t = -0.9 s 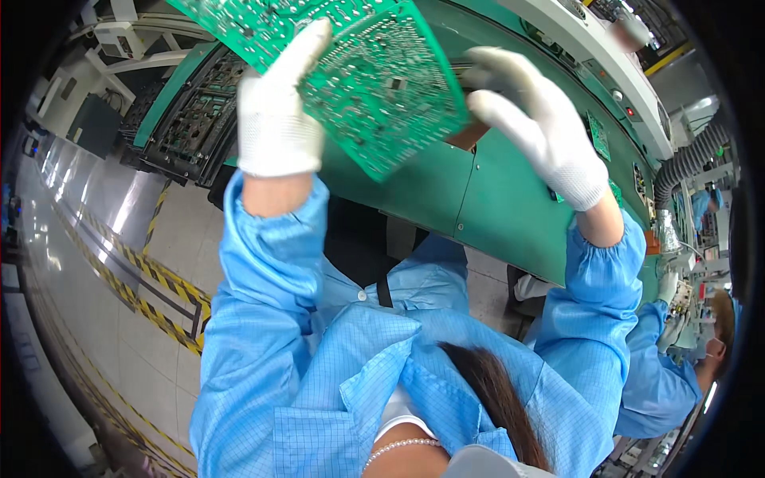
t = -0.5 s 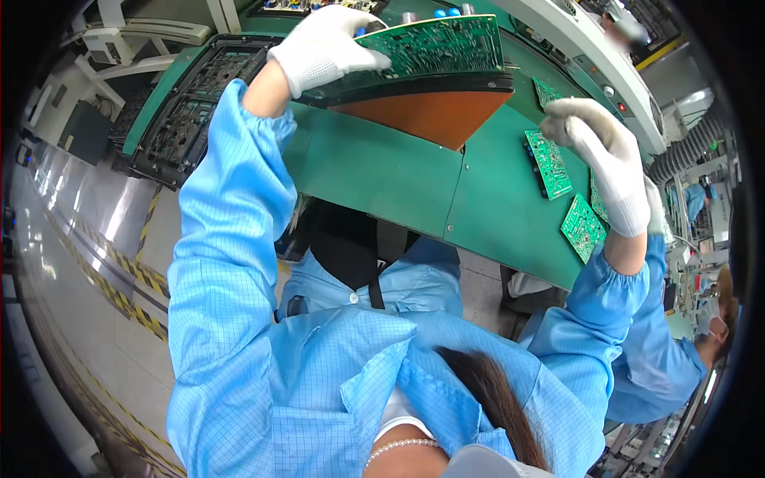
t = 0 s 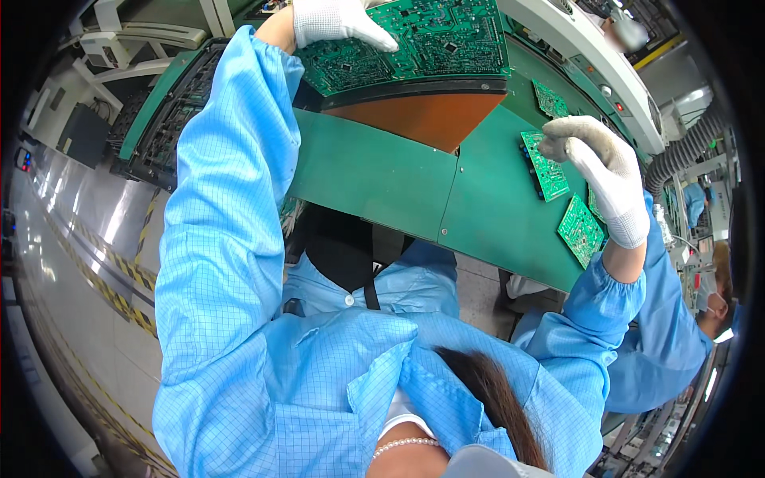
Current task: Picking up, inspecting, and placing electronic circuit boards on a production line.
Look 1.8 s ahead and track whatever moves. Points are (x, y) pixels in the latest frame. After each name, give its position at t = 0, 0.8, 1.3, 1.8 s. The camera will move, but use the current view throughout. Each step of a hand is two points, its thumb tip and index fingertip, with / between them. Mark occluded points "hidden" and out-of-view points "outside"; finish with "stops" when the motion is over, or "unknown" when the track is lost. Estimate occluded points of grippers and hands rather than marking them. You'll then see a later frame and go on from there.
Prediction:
green circuit board with white edge connectors: (349, 60) (297, 50) (367, 144) (401, 177)
green circuit board with small black chip: (447, 39) (387, 139) (460, 182) (564, 136)
left hand: (389, 52)/(389, 34) (330, 80)/(339, 66) (367, 144)/(360, 109) (394, 170)/(388, 155)
right hand: (568, 143)/(548, 128) (427, 112)/(428, 78) (461, 163)/(460, 144) (570, 89)/(573, 88)

